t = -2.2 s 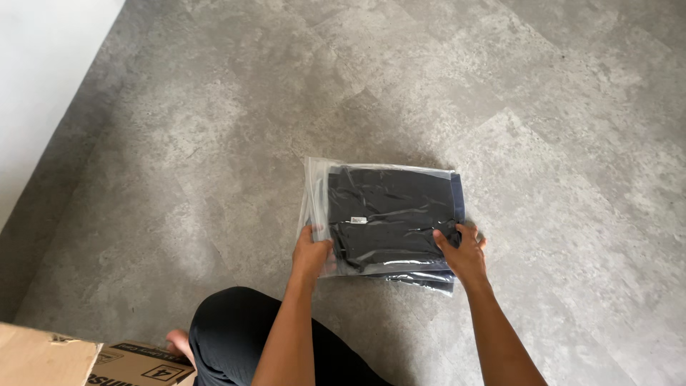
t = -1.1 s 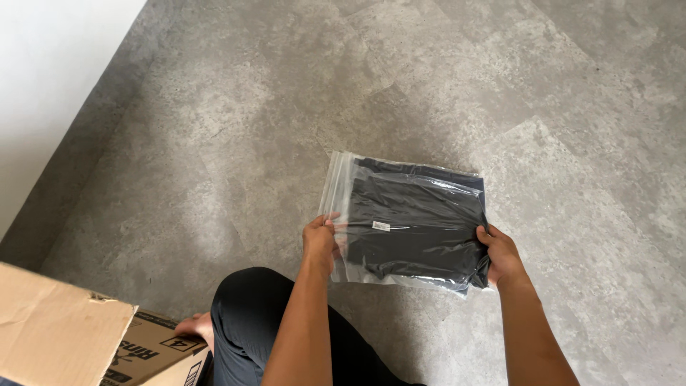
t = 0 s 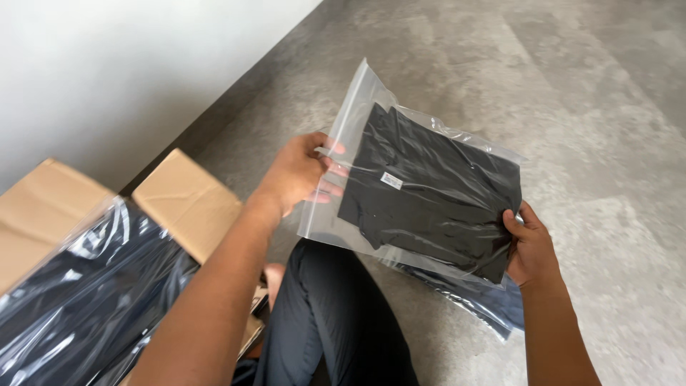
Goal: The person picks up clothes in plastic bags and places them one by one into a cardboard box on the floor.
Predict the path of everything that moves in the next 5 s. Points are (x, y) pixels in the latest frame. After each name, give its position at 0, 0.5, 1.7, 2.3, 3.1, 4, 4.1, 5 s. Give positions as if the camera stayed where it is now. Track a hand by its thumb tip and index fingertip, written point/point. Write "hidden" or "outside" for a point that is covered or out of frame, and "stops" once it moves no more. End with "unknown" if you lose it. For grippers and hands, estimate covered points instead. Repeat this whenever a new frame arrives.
black garment in clear bag: (420, 184) (290, 184) (268, 217) (241, 230) (150, 279) (231, 299) (232, 294) (98, 306)
left hand: (327, 162)/(342, 151) (104, 246)/(128, 221) (139, 294)/(137, 261) (156, 325)/(150, 270) outside/(29, 363) outside/(134, 324) outside/(137, 317) outside
right hand: (507, 211)/(504, 196) (377, 170)/(370, 159) (314, 187)/(302, 160) (270, 259)/(238, 197) (159, 308)/(123, 265) (259, 358)/(203, 277) (261, 352)/(205, 272) (125, 301)/(108, 265)

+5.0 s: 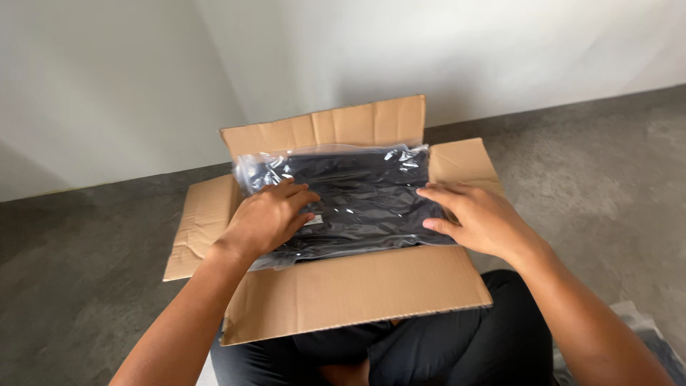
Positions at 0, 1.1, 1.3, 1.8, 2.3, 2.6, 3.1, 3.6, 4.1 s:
black garment in clear bag: (345, 204) (314, 199) stops
navy garment in clear bag: (643, 343) (643, 343) (643, 343) outside outside outside outside outside (685, 337)
left hand: (312, 216)/(313, 201) outside/(607, 338) (596, 368)/(584, 330) (571, 346)/(567, 340) (585, 341)/(577, 343) (595, 349)/(586, 347) (610, 350)/(623, 346) (673, 319)/outside (670, 226)/outside
right hand: (425, 223)/(423, 191) outside outside outside outside outside outside outside outside

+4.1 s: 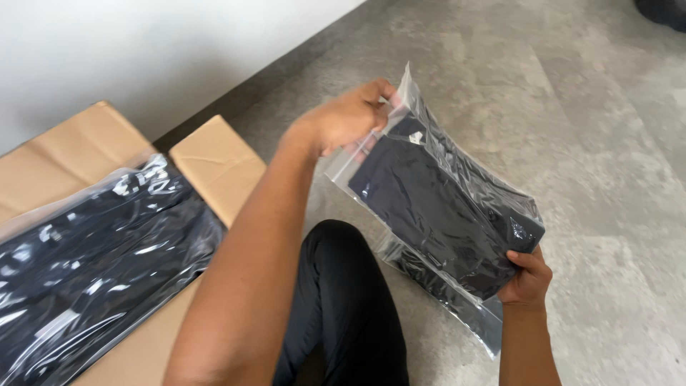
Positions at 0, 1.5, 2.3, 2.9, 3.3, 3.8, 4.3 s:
navy garment in clear bag: (439, 198) (405, 232) (392, 277) (103, 261) (103, 261) (103, 261) hidden
dark gray garment in clear bag: (445, 295) (445, 295) (445, 295) (445, 295) (445, 295) (445, 295) (457, 260)
left hand: (378, 126)/(396, 105) (376, 244)/(391, 198) (360, 301)/(372, 243) (263, 230)/(268, 219) (300, 314)/(289, 282) (417, 256)/(405, 227) (391, 245)/(387, 222)
right hand: (508, 256)/(515, 221) (454, 267)/(455, 202) (439, 328)/(443, 250) (444, 259)/(443, 230) (420, 244)/(421, 230) (487, 327)/(514, 316) (472, 327)/(502, 303)

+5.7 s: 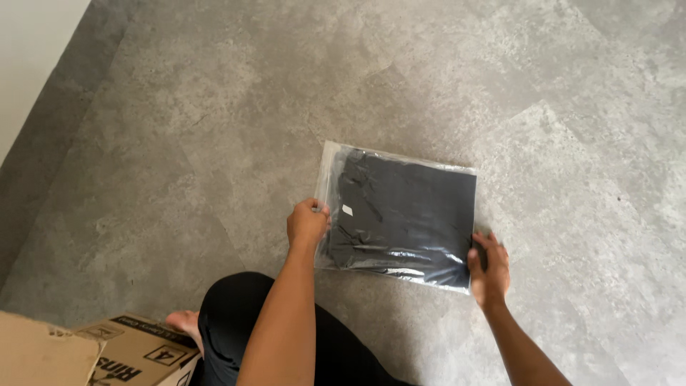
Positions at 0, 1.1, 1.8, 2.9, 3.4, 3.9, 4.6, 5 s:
left hand: (325, 211)/(326, 210) (320, 205)/(322, 206) (310, 210)/(314, 215) (316, 213)/(317, 211) (317, 215)/(317, 213) (313, 214)/(314, 212) (304, 219)/(300, 216) (311, 227)/(309, 230)
right hand: (470, 252)/(474, 237) (396, 177)/(392, 165) (328, 150)/(336, 148) (331, 170)/(329, 165) (335, 155)/(337, 150) (334, 152)/(319, 143) (375, 201)/(374, 177) (453, 254)/(468, 244)

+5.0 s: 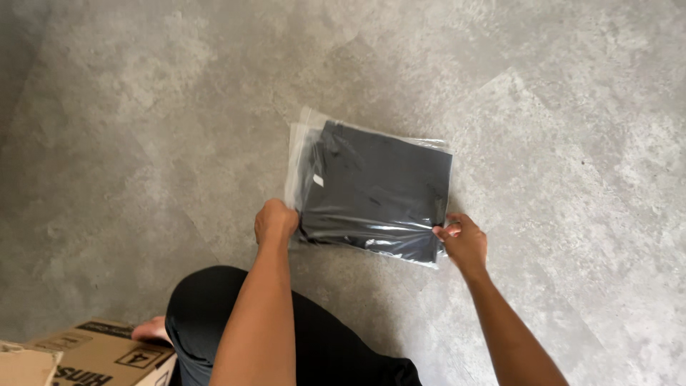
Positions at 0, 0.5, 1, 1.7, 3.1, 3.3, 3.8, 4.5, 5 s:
dark gray garment in clear bag: (371, 191) (372, 194) (376, 197) (383, 185) outside outside outside outside outside
left hand: (288, 215)/(286, 219) (289, 209)/(289, 210) (295, 202)/(298, 205) (267, 240)/(268, 164) outside outside outside outside outside
right hand: (432, 229)/(446, 218) (433, 207)/(447, 200) (435, 193)/(439, 195) (450, 183)/(450, 171) outside outside outside outside outside

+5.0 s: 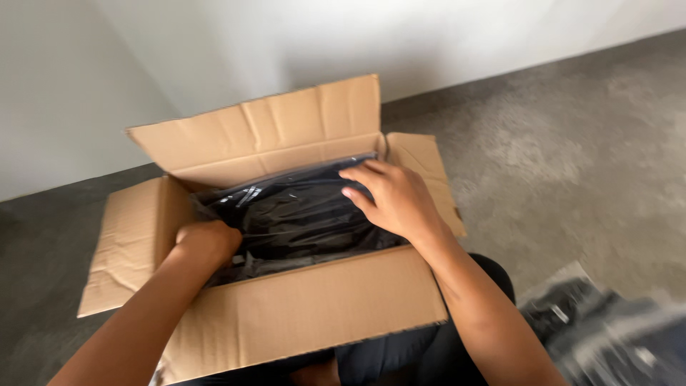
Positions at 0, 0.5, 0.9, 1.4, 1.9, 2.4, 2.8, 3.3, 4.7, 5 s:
dark gray garment in clear bag: (300, 220) (312, 207) stops
dark navy garment in clear bag: (638, 354) (638, 354) (638, 354) (638, 354) outside outside outside outside outside (684, 339)
left hand: (224, 259)/(226, 249) (286, 219)/(287, 198) (343, 212)/(340, 192) (575, 378)/(605, 328) (578, 337)/(561, 294) (567, 321)/(575, 315) (592, 310)/(589, 313) (589, 314)/(609, 306) outside (650, 261)/outside
right hand: (348, 191)/(342, 176) (362, 174)/(359, 167) (481, 221)/(470, 208) outside outside outside outside outside outside outside

